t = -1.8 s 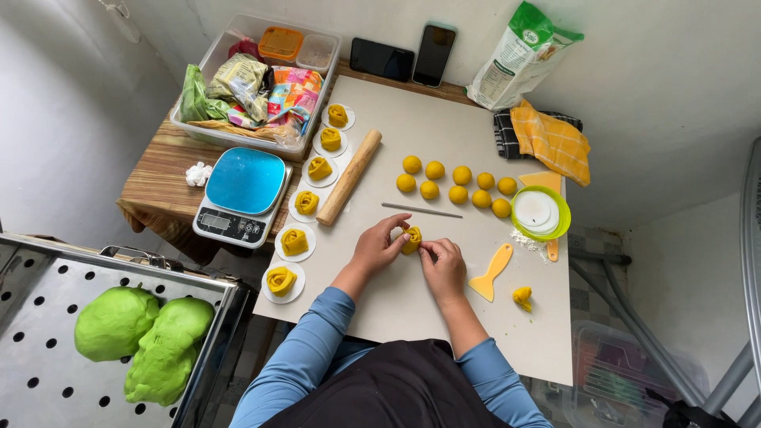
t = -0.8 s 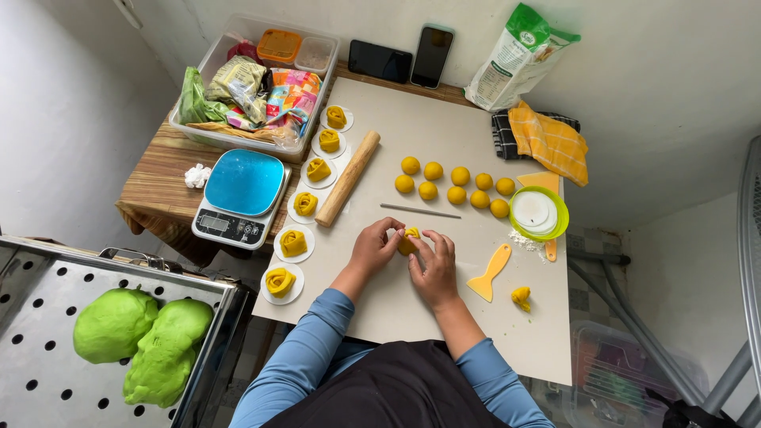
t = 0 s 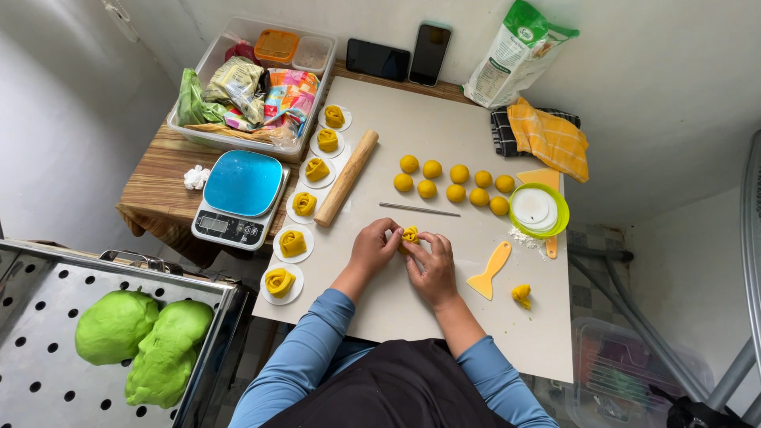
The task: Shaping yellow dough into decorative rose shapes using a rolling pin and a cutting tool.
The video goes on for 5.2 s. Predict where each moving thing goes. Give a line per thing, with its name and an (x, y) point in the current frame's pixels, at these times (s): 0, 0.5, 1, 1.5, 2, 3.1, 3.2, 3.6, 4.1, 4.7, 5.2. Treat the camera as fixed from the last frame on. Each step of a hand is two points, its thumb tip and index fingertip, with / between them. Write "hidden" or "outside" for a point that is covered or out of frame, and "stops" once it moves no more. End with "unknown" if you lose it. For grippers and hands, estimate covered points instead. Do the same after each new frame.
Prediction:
left hand: (400, 229)/(398, 235) (405, 231)/(406, 216) stops
right hand: (409, 255)/(402, 243) (421, 246)/(422, 236) (417, 239)/(414, 230) (418, 242)/(416, 234) (416, 240)/(418, 235) (424, 241)/(419, 249) (426, 241)/(420, 248) (420, 243)/(418, 253) (423, 240)/(423, 247) (472, 238)/(471, 235) (532, 213)/(549, 208)

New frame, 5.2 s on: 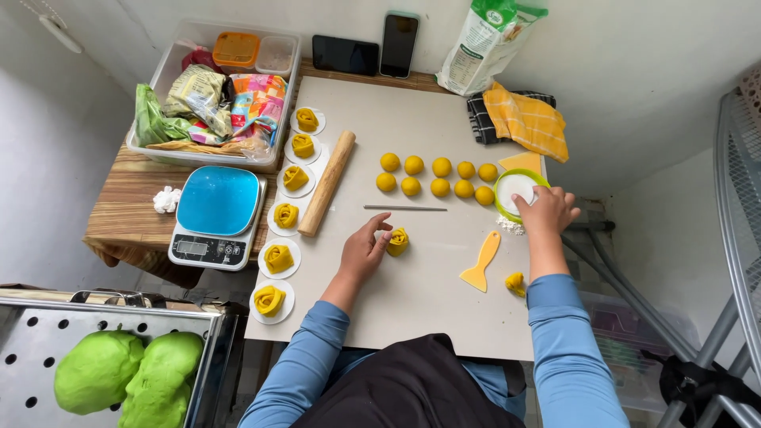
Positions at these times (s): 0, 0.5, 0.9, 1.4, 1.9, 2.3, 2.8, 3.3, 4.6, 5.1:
yellow dough rose: (397, 241) (397, 241) (397, 241) (397, 241) (397, 241) (397, 241) (395, 241) (418, 260) (416, 269) (416, 267)
round white paper liner: (517, 191) (517, 195) (518, 194) (521, 196) (472, 223) (417, 277) (411, 280) (411, 280) (415, 271) (415, 270)
left hand: (389, 232)/(389, 214) (388, 230)/(389, 213) (386, 230)/(388, 213) (388, 230)/(389, 213) (388, 230)/(389, 213) (363, 225)/(374, 211) (363, 224)/(374, 212) (363, 224)/(374, 211) (407, 277)/(401, 255) (413, 289)/(413, 255)
right hand: (518, 199)/(534, 192) (539, 198)/(542, 201) (521, 199)/(537, 198) (542, 196)/(547, 200) (487, 221)/(489, 216) (427, 268)/(428, 248) (388, 254)/(404, 212) (412, 276)/(427, 233) (417, 286)/(435, 248) (420, 283)/(440, 245)

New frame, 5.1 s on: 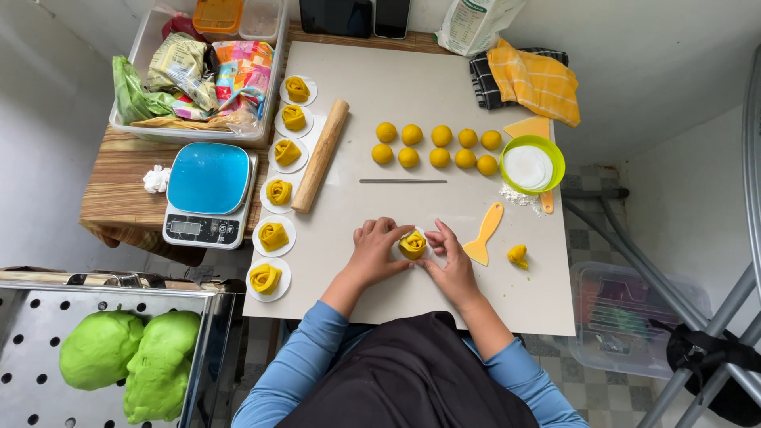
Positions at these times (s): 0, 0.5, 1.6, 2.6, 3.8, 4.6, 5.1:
left hand: (410, 267)/(410, 232) (413, 269)/(409, 238) (411, 262)/(405, 240) (414, 263)/(407, 239) (420, 268)/(407, 239) (407, 267)/(403, 235) (398, 278)/(390, 234)
right hand: (417, 261)/(438, 221) (430, 253)/(441, 223) (432, 264)/(422, 232) (426, 259)/(414, 242) (420, 255)/(420, 257) (428, 247)/(430, 248) (409, 274)/(408, 237)

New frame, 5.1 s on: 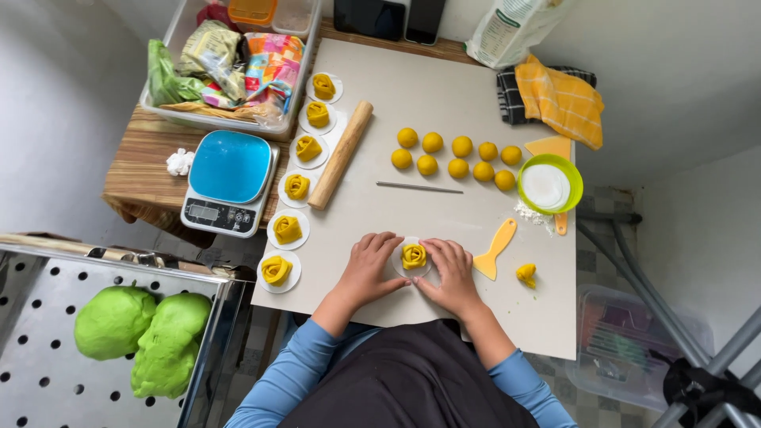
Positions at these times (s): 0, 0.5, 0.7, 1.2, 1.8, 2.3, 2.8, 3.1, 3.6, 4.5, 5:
yellow dough rose: (414, 256) (395, 248) (386, 240) (370, 215) (361, 102) (360, 77) stops
round white paper liner: (413, 259) (392, 248) (383, 240) (366, 216) (360, 107) (357, 80) stops
wooden rolling pin: (341, 155) (341, 155) (342, 154) (336, 170) (327, 187) (327, 187) (330, 186) (327, 185) (326, 183) (314, 184) (312, 182)
yellow dough rose on paper liner: (323, 87) (323, 87) (323, 87) (323, 87) (323, 87) (323, 87) (323, 85) (325, 74) stops
left hand: (406, 284)/(403, 239) (360, 242)/(352, 220) (344, 211)/(330, 182) (339, 212)/(322, 199) (329, 221)/(314, 210) (329, 217)/(313, 208) (330, 219)/(315, 209) (328, 218)/(312, 208) (328, 216)/(313, 208) (322, 217)/(308, 209) (322, 216)/(307, 208)
right hand: (417, 281)/(419, 244) (396, 263)/(397, 237) (388, 256)/(388, 229) (374, 231)/(374, 206) (360, 114)/(371, 99) (356, 95)/(359, 62) (352, 108)/(332, 98) (352, 103)/(334, 87) (369, 116)/(360, 102) (326, 139)/(320, 124) (323, 134)/(315, 113)

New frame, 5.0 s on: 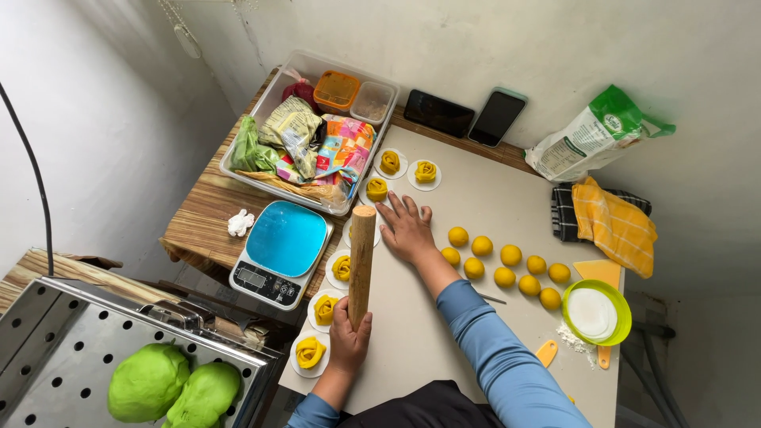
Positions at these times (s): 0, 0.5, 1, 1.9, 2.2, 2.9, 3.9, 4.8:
wooden rolling pin: (360, 269) (356, 269) (355, 269) (356, 267) (364, 268) (409, 276) (404, 276) (402, 283)
thin metal rod: (480, 295) (480, 295) (480, 295) (480, 295) (480, 295) (468, 325) (534, 360) (581, 367)
yellow dough rose on paper liner: (356, 233) (371, 230) (400, 214) (408, 207) (411, 201) stops
left hand: (369, 315)/(354, 299) (367, 316)/(352, 300) (367, 318)/(352, 300) (367, 317)/(353, 301) (370, 318)/(356, 300) (391, 318)/(376, 299) (384, 316)/(373, 298) (383, 318)/(377, 300)
right hand: (382, 227)/(377, 204) (377, 260)/(371, 246) (403, 244)/(411, 230) (401, 234)/(419, 214) (405, 227)/(425, 205) (463, 299)/(472, 277) (529, 342)/(535, 347) (577, 359)/(585, 364)

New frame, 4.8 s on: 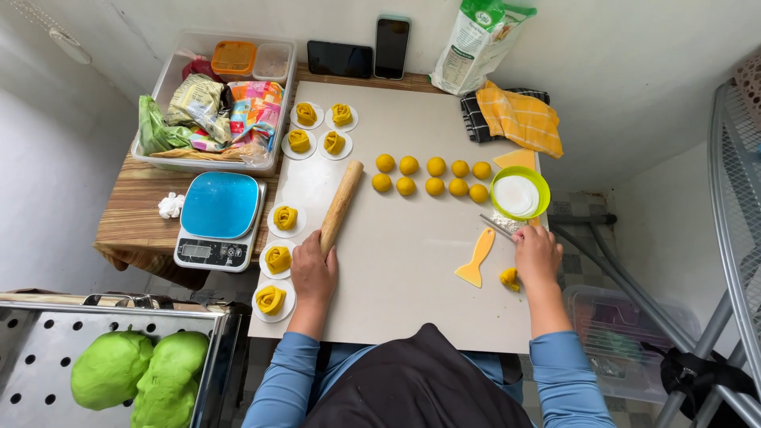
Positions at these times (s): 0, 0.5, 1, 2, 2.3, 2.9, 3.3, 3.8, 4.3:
thin metal rod: (509, 235) (518, 172) (495, 186) (488, 194) stops
yellow dough ball: (382, 183) (382, 183) (382, 183) (382, 183) (380, 182) (385, 241) (394, 269) (399, 267) (404, 264)
right hand: (512, 237)/(519, 240) (526, 178)/(528, 176) (495, 198)/(497, 187) (383, 209)/(375, 196) (362, 192)/(363, 181) (373, 236)/(387, 245) (377, 265)/(397, 275) (362, 232)/(375, 226) (387, 256)/(403, 267)

